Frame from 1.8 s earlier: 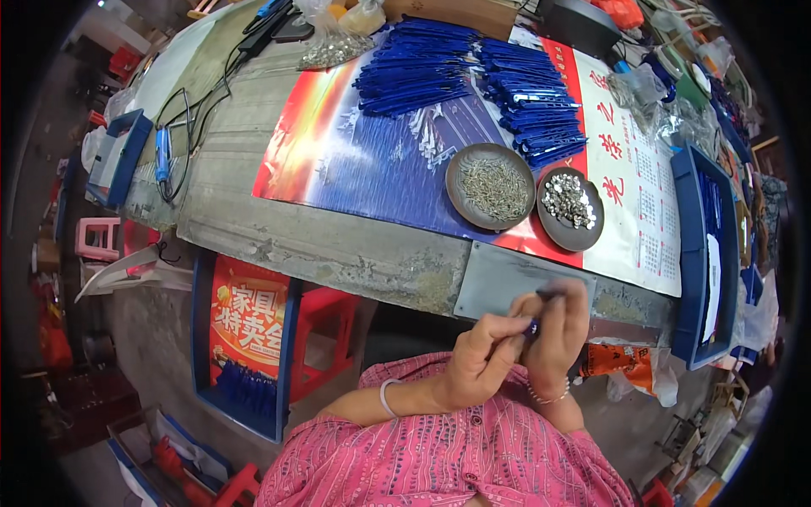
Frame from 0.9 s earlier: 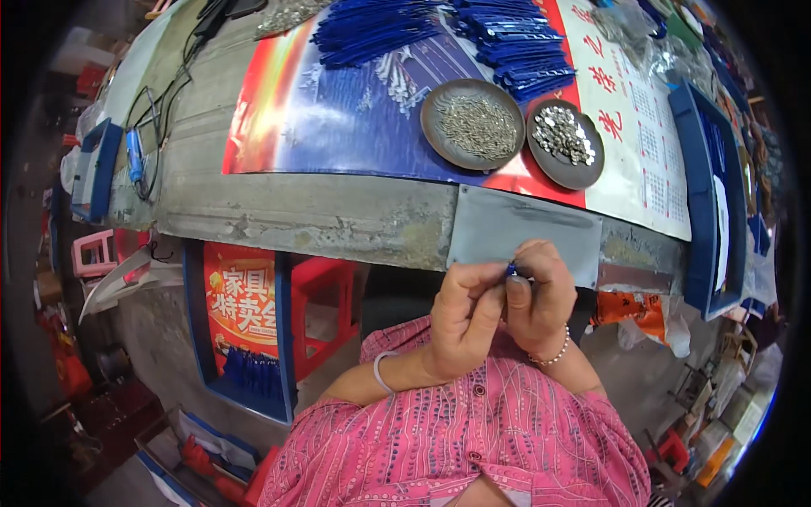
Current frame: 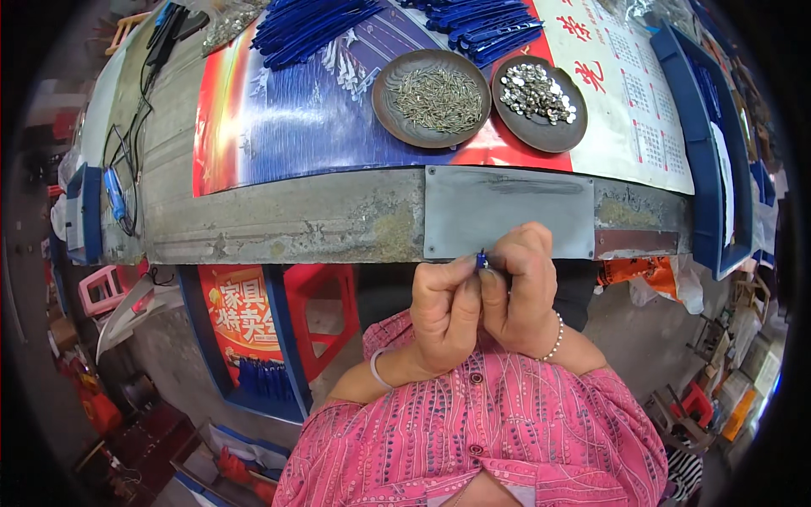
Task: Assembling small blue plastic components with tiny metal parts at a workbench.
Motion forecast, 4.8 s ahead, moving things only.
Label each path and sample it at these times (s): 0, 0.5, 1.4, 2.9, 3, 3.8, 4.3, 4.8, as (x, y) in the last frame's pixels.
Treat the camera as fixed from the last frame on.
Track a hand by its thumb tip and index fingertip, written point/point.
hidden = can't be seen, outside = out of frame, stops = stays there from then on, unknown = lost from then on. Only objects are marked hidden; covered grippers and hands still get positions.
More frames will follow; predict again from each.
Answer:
blue plastic strip: hidden hidden hidden hidden hidden hidden (293, 190) (388, 253)
left hand: (470, 284)/(463, 264) (475, 280)/(473, 252) (247, 323)/(242, 317) (327, 112)/(332, 92) (346, 46)/(347, 29) (318, 41)/(311, 32) (305, 198)/(288, 189) (387, 269)/(378, 250)
right hand: (479, 260)/(493, 254) (473, 257)/(491, 252) (492, 248)/(476, 229) (548, 231)/(552, 225) (558, 231)/(562, 226) (529, 235)/(537, 231) (499, 147)/(499, 123) (444, 98)/(445, 93)

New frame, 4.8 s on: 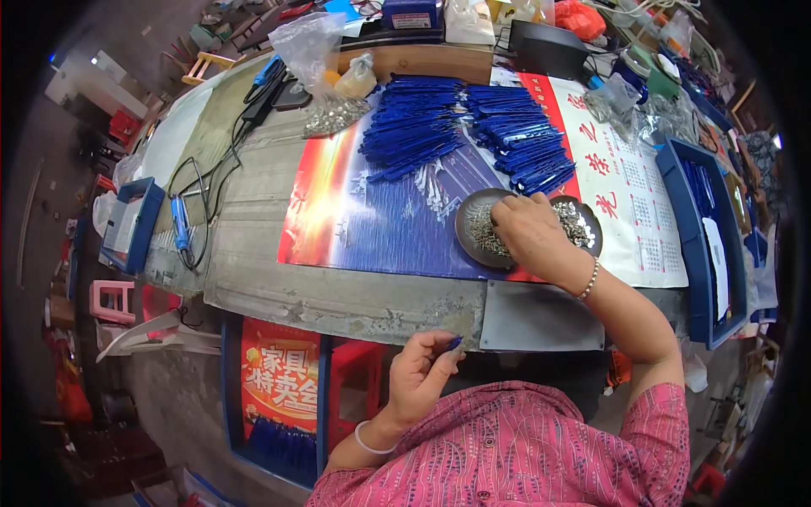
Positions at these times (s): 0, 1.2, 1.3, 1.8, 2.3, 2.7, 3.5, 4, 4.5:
blue plastic strip: (454, 342) (472, 349) (472, 349) (471, 350) (534, 347) (515, 346) (500, 326) (489, 353) (492, 369)
left hand: (451, 354)/(446, 339) (497, 363)/(507, 351) (496, 364)/(506, 350) (494, 365)/(502, 352) (509, 355)/(523, 340) (505, 351)/(512, 338) (495, 334)/(499, 319) (485, 362)/(488, 346) (489, 379)/(492, 363)
right hand: (504, 228)/(505, 225) (523, 346)/(527, 341) (522, 347)/(526, 339) (523, 360)/(529, 348) (550, 347)/(556, 331) (576, 260)/(574, 246) (570, 387)/(574, 380) (531, 373)/(530, 348) (504, 361)/(500, 342)

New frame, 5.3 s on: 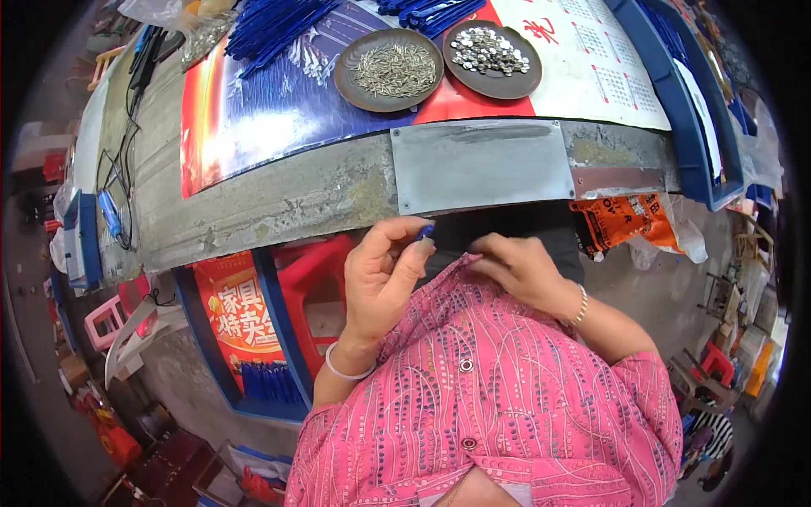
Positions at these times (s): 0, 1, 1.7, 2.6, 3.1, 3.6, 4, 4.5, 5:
blue plastic strip: (424, 232) (482, 212) (490, 212) (490, 210) (454, 191) (447, 177) (451, 174) (456, 170) (472, 170)
left hand: (421, 245)/(420, 222) (477, 225)/(481, 204) (481, 224)/(487, 204) (483, 225)/(486, 202) (452, 207)/(453, 183) (446, 192)/(446, 173) unknown
right hand: (479, 262)/(476, 242) (539, 194)/(534, 180) (521, 179)/(522, 180) (503, 211)/(515, 204) (524, 97)/(522, 74) (529, 108)/(522, 83) (538, 104)/(530, 91) (518, 171)/(511, 151) (477, 190)/(488, 171)

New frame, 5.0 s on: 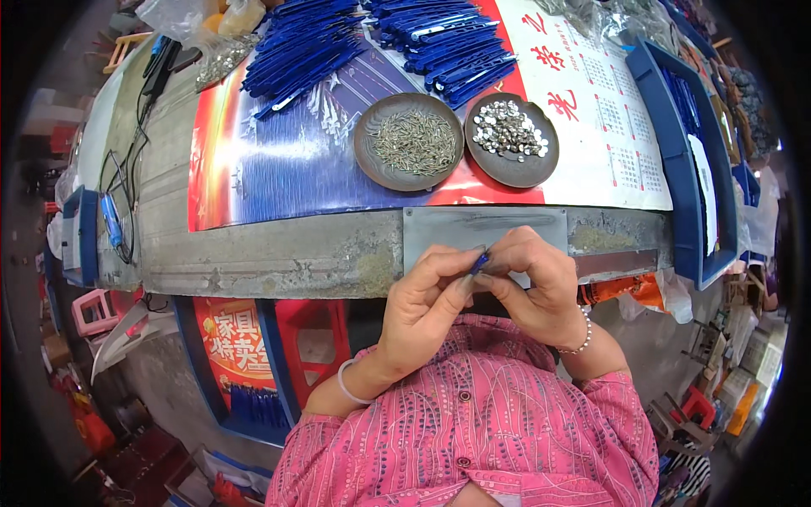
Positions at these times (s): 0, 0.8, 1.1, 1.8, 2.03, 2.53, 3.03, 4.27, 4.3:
blue plastic strip: (479, 264) (488, 274) (488, 275) (463, 279) (467, 278) (476, 292) (469, 322) hidden hidden
left hand: (468, 284)/(478, 253) (475, 300)/(476, 273) (477, 304)/(481, 276) (456, 303)/(446, 285) (459, 304)/(447, 292) (465, 312)/(462, 294) (466, 298)/(489, 290) (490, 302)/(500, 280) (487, 301)/(496, 280)
right hand: (480, 282)/(494, 271) (474, 280)/(490, 271) (470, 285)/(486, 277) (478, 266)/(517, 219) (448, 295)/(478, 294) (471, 286)/(496, 290) (506, 275)/(502, 274) (493, 282)/(509, 294) (490, 286)/(506, 297)

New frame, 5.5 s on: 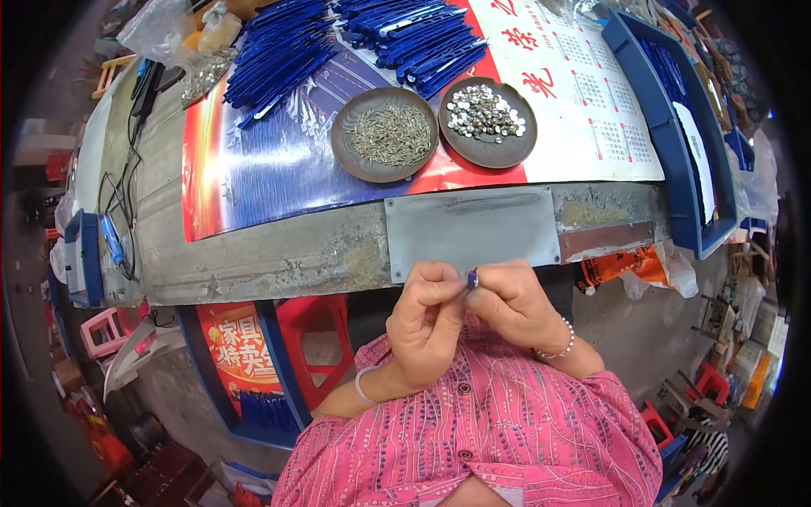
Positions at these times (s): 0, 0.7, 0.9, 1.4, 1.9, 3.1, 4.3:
blue plastic strip: (471, 280) (480, 265) (492, 216) (477, 208) (463, 201) (492, 250) (465, 262)
left hand: (458, 295)/(460, 281) (463, 275)/(470, 251) (484, 221)/(495, 204) (482, 207)/(503, 200) (502, 216)/(509, 209) (471, 276)/(473, 249) (453, 288)/(452, 268)
right hand: (462, 301)/(476, 295) (507, 273)/(496, 276) (487, 324)/(488, 310) (467, 314)/(472, 303) (473, 313)/(476, 306) (471, 255)/(488, 250) (463, 266)/(473, 261)

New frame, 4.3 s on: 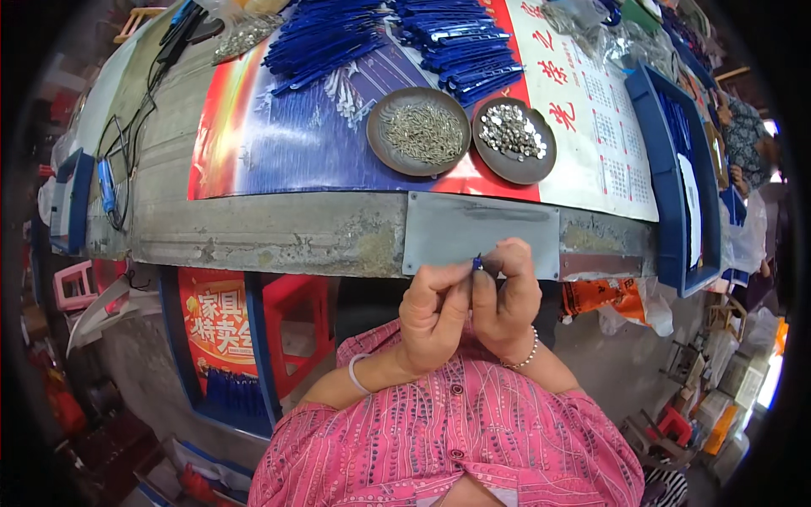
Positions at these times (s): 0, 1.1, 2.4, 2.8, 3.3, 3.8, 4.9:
blue plastic strip: (478, 264) (472, 270) (464, 281) (466, 272) hidden hidden hidden
left hand: (461, 287)/(464, 267) (460, 288)/(460, 269) (450, 301)/(452, 279) (453, 290)/(451, 272) (450, 289)/(451, 259) (228, 337)/(222, 329) (191, 337)/(186, 325)
right hand: (474, 268)/(486, 263) (474, 273)/(483, 265) (462, 279)/(471, 275) (461, 275)/(468, 270) (475, 260)/(472, 250) (406, 277)/(399, 277) (381, 350)/(384, 332)

